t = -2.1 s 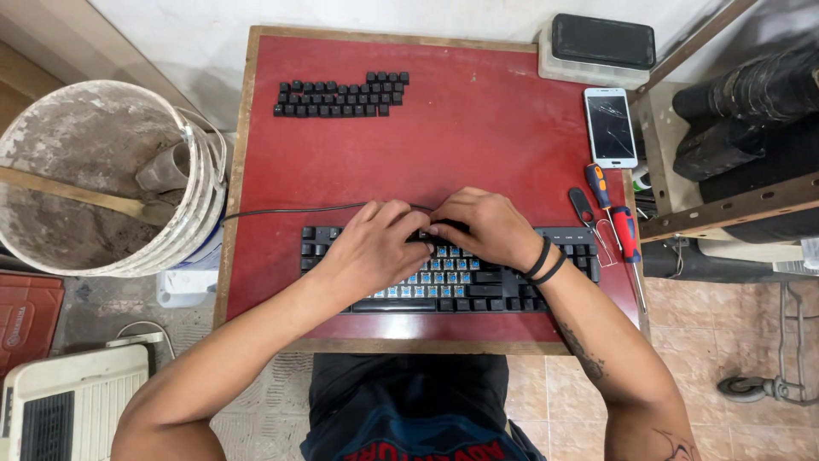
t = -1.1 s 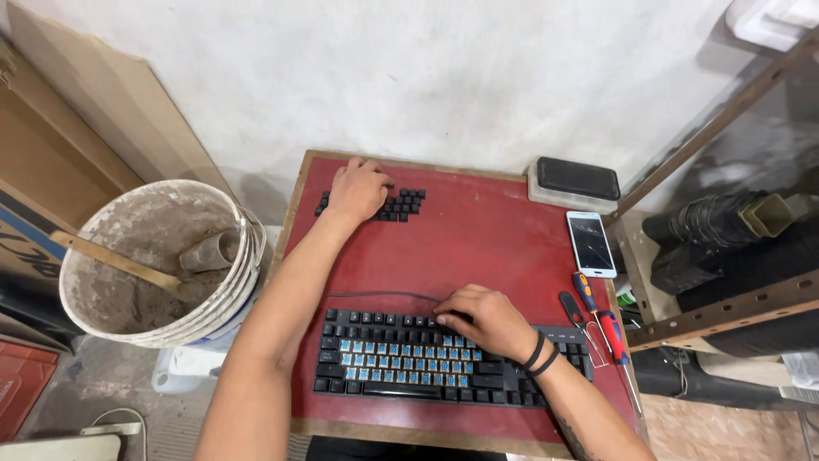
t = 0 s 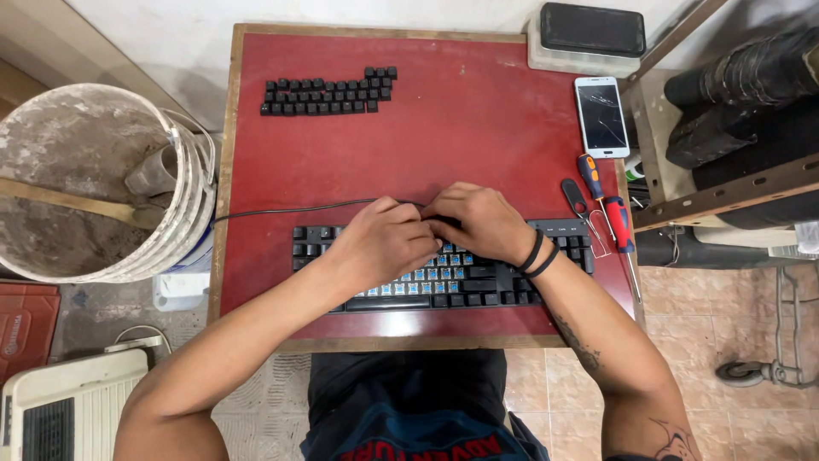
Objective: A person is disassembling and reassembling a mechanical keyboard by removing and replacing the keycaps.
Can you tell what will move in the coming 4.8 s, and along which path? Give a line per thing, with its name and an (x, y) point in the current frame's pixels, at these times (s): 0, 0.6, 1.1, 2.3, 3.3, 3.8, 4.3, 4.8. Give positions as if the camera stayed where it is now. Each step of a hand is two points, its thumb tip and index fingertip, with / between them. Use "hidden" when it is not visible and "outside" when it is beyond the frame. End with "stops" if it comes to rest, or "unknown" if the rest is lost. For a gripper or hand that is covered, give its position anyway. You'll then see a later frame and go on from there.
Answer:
black keycap: (370, 72) (370, 72) (370, 72) (439, 237) (447, 241) stops
black keycap: (381, 72) (381, 72) (381, 72) (381, 72) (381, 72) (381, 72) (371, 70) (459, 211)
left hand: (437, 247)/(426, 242) (425, 250)/(423, 242) (361, 94)/(372, 81) (440, 242)/(436, 233) (442, 255)/(433, 249) (363, 89)/(378, 74) (370, 73)/(370, 62) (452, 209)/(451, 204)
right hand: (428, 224)/(430, 220) (431, 216)/(430, 217) (444, 209)/(442, 205) (441, 207)/(443, 203) (444, 206)/(447, 202) (444, 207)/(442, 204) (444, 213)/(442, 211) (447, 210)/(458, 208)

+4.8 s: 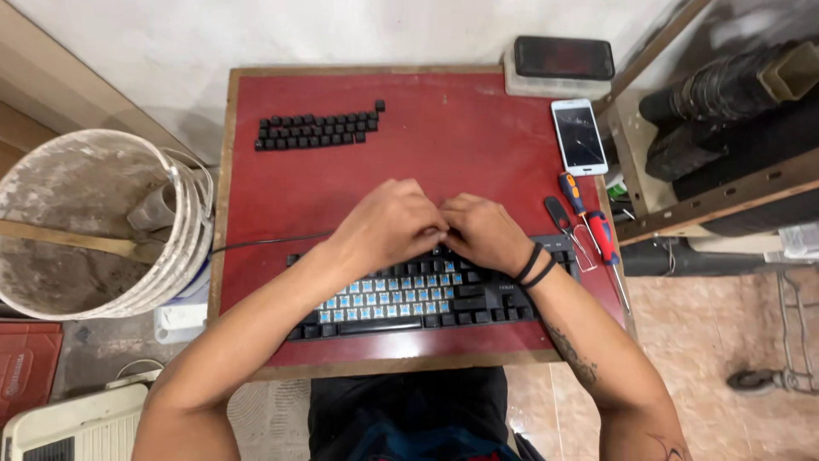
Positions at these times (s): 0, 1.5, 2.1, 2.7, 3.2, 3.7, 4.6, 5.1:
black keycap: (443, 236) (455, 264) stops
black keycap: (264, 124) hidden (258, 123) (309, 244) (318, 284) (326, 285) stops
black keycap: (275, 122) (275, 122) (275, 122) (275, 122) (275, 122) (275, 122) (260, 122) (325, 279)
left hand: (438, 233)/(437, 229) (322, 92)/(334, 89) (248, 126)/(261, 123) (302, 251)/(302, 254) (311, 294)/(309, 288) (260, 178)/(271, 165) (257, 122)/(252, 115) (325, 288)/(321, 285)
right hand: (435, 234)/(445, 231) (432, 233)/(429, 230) stops

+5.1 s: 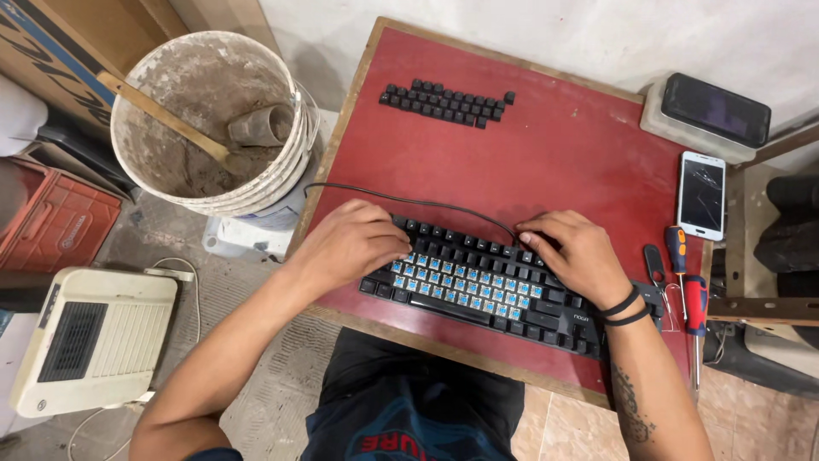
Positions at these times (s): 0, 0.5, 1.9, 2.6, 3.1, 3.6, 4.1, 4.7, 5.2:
black keycap: (417, 83) (417, 83) (405, 79) (430, 231) (423, 255) stops
black keycap: (427, 86) (427, 86) (427, 86) (427, 86) (427, 86) (427, 86) (419, 78) (438, 211) (437, 260)
left hand: (409, 255)/(404, 250) (408, 258)/(406, 257) (407, 79)/(411, 74) (425, 236)/(427, 233) (422, 265)/(423, 262) (424, 153)/(435, 146) (418, 83)/(419, 72) (429, 216)/(429, 212) (433, 266)/(423, 262)

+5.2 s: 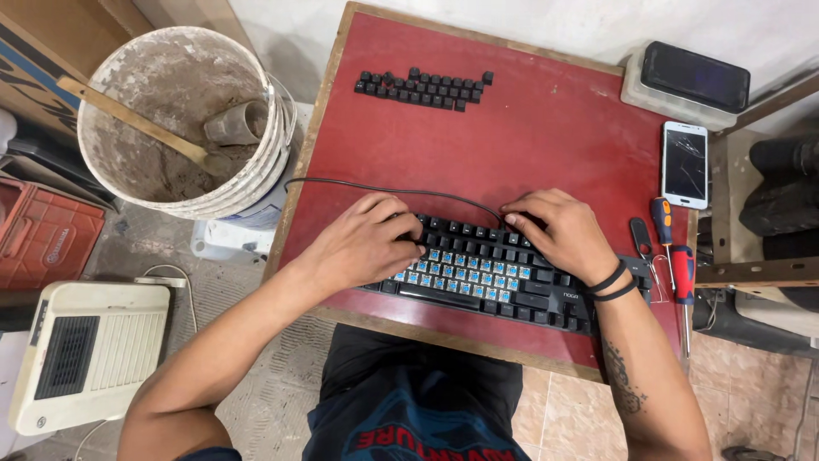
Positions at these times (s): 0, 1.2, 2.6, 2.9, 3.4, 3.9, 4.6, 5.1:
black keycap: (413, 73) (414, 72) (437, 254) stops
black keycap: (424, 78) (424, 78) (424, 78) (422, 75) (420, 70) (455, 224) (450, 255) (450, 255)
left hand: (418, 256)/(408, 253) (410, 71)/(410, 70) (440, 207)/(435, 205) (412, 80)/(424, 75) (422, 71)/(421, 63) (453, 225)/(450, 220) (451, 232)/(450, 226) (427, 79)/(435, 77)

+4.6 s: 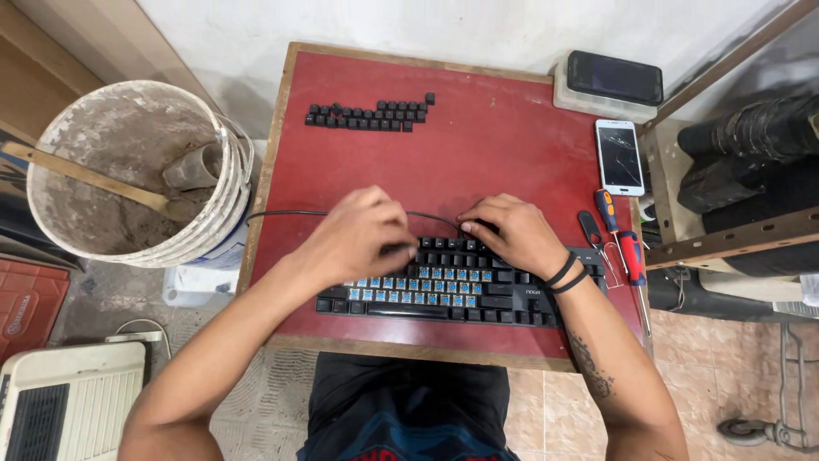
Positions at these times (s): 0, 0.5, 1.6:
black keycap: (381, 105) (381, 105) (427, 270)
left hand: (409, 250)/(409, 244) (374, 108)/(382, 105) (423, 277)/(413, 277)

